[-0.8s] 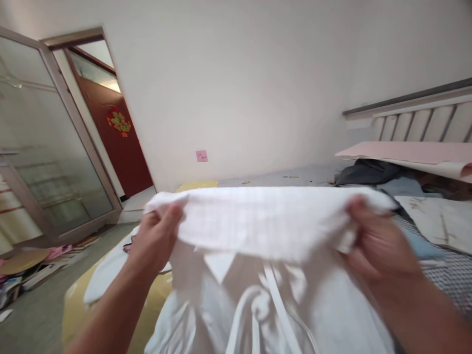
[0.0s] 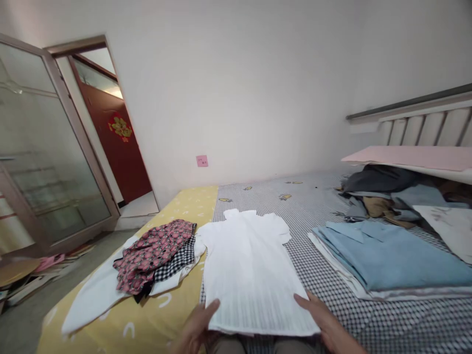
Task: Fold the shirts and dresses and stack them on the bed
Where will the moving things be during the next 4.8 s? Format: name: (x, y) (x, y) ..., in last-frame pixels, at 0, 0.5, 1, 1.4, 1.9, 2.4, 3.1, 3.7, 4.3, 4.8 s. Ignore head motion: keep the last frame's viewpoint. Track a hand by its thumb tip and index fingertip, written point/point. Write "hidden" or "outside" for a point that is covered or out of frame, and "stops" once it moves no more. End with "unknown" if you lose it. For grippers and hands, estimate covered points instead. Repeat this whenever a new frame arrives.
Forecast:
white short-sleeved blouse: (251, 270) (257, 290) (255, 293) (257, 281) (257, 281) (257, 281) (257, 281) (260, 291) (243, 275) (247, 278)
left hand: (223, 293)/(221, 300) (211, 323)/(212, 318) (204, 317)/(197, 300) (232, 285)/(240, 279) (251, 262)/(247, 250) (227, 244)/(223, 237) (218, 304)/(218, 284) outside/(245, 344) (204, 305)/(209, 293) (200, 314)/(206, 305)
right hand: (290, 287)/(288, 285) (322, 325)/(313, 312) (322, 327)/(308, 315) (323, 305)/(318, 299) (257, 252)/(255, 244) (267, 239)/(268, 232) (285, 281)/(280, 267) (330, 347)/(324, 338) (289, 246)/(283, 238) (291, 261)/(290, 259)

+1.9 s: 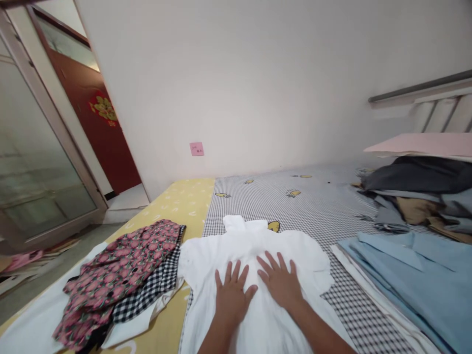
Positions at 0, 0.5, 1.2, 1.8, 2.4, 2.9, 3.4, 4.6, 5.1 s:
white short-sleeved blouse: (255, 290) (255, 290) (255, 290) (264, 325) (242, 313) (250, 323) (247, 337) outside outside
left hand: (253, 286)/(248, 267) (222, 257)/(216, 245) outside/(207, 323) outside outside outside outside outside outside
right hand: (262, 271)/(258, 258) (273, 250)/(274, 240) (302, 321)/(294, 296) outside (325, 292)/(313, 275) (334, 329)/(334, 328) outside unknown

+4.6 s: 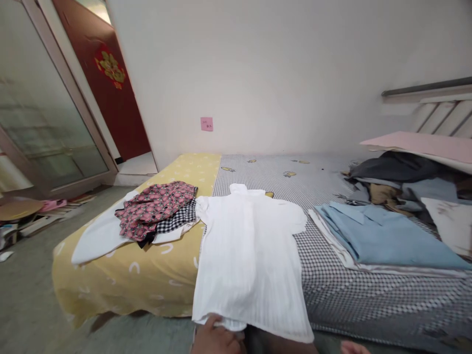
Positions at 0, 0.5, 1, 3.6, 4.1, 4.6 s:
white short-sleeved blouse: (251, 258) (253, 251) (256, 240) (261, 248) (265, 252) (262, 241)
left hand: (243, 346)/(231, 352) (227, 292)/(240, 277) (222, 250)/(232, 237) unknown

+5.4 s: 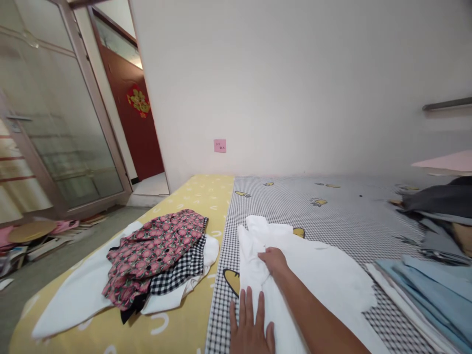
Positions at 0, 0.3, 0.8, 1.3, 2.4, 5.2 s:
white short-sleeved blouse: (291, 287) (293, 287) (295, 285) (295, 285) outside (276, 306)
left hand: (269, 318)/(261, 292) (268, 319)/(262, 293) (271, 320)/(261, 293) (270, 321)/(262, 294) outside unknown
right hand: (260, 252)/(262, 255) (278, 255)/(284, 243) (243, 255)/(242, 241) (244, 253)/(244, 240) outside (276, 263)/(274, 261)

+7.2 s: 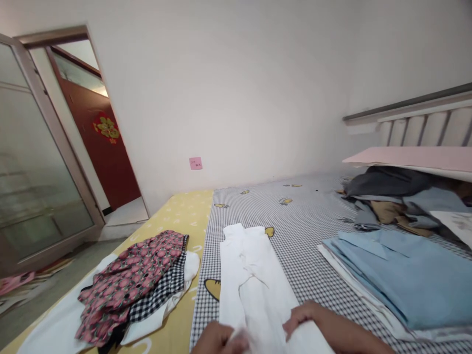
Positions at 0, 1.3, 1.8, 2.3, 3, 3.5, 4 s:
white short-sleeved blouse: (252, 285) (249, 270) (251, 269) (251, 269) (251, 269) (248, 262) hidden
left hand: (243, 322)/(239, 350) (230, 271)/(216, 265) (226, 283)/(221, 265) (253, 283)/(252, 269) (226, 348)/(230, 323) unknown
right hand: (292, 335)/(287, 339) (241, 250)/(238, 237) (252, 260)/(247, 245) (276, 305)/(273, 284) (274, 313)/(253, 280) (260, 291)/(246, 282) unknown

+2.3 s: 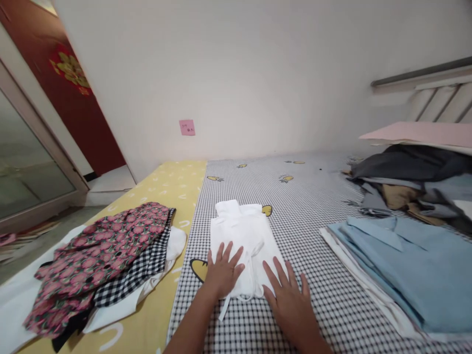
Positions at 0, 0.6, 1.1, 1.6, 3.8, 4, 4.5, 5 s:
white short-sleeved blouse: (243, 248) (243, 248) (240, 244) hidden (257, 334) (257, 329) outside outside
left hand: (242, 264)/(243, 248) (208, 330)/(214, 304) unknown
right hand: (266, 287)/(264, 264) (265, 298)/(243, 262) (252, 279)/(236, 266) unknown

